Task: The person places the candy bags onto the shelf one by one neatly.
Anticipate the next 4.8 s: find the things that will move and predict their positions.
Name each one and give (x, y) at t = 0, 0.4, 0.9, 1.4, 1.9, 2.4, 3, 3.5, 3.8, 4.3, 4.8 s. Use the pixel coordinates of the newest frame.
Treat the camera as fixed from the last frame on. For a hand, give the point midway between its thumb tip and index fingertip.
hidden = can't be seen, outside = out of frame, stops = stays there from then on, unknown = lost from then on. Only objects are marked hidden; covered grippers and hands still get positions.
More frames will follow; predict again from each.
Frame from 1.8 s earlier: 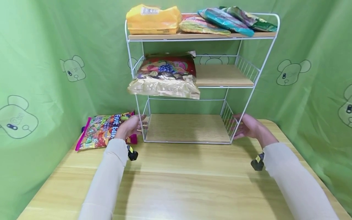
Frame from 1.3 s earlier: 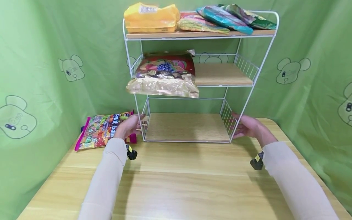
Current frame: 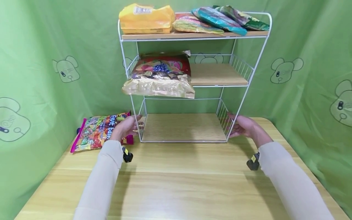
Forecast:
colorful fruit candy bag with pink edges: (102, 131) (102, 131) (102, 131) (102, 131) (102, 131) (102, 131) (104, 131) (106, 134) (106, 137) (105, 144) (106, 147)
left hand: (150, 117) (151, 117) (151, 117) (149, 117) (129, 125) (125, 127) (124, 126) (126, 127) (133, 137) (135, 138) (135, 135)

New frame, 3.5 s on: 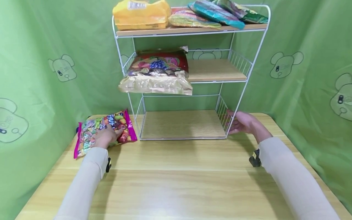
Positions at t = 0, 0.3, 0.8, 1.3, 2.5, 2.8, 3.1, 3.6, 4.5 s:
colorful fruit candy bag with pink edges: (105, 133) (105, 136) (104, 143) (105, 145) (107, 148) (109, 154) (112, 156) (120, 170) (154, 172)
left hand: (125, 125) (132, 135) (134, 137) (134, 134) (121, 131) (119, 135) (121, 138) (129, 148) (153, 158)

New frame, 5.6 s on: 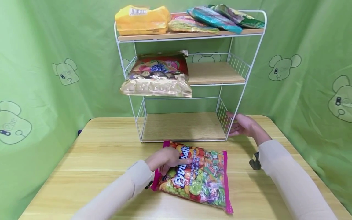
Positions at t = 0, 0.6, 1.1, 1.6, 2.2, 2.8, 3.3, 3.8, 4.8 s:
colorful fruit candy bag with pink edges: (194, 174) (193, 174) (193, 173) (194, 174) (190, 171) (188, 159) stops
left hand: (190, 164) (179, 160) (180, 152) (183, 150) (187, 146) (189, 131) (186, 132) (170, 146) (178, 154)

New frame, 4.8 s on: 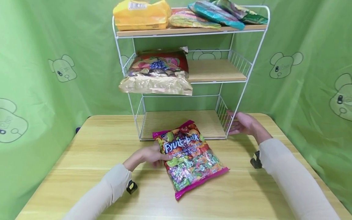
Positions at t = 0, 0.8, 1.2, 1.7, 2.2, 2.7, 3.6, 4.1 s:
colorful fruit candy bag with pink edges: (188, 157) (190, 153) (191, 154) (192, 153) (192, 153) (192, 153) (176, 134) (173, 125)
left hand: (178, 152) (176, 140) (189, 149) (190, 149) (191, 148) (190, 146) (177, 124) (172, 116)

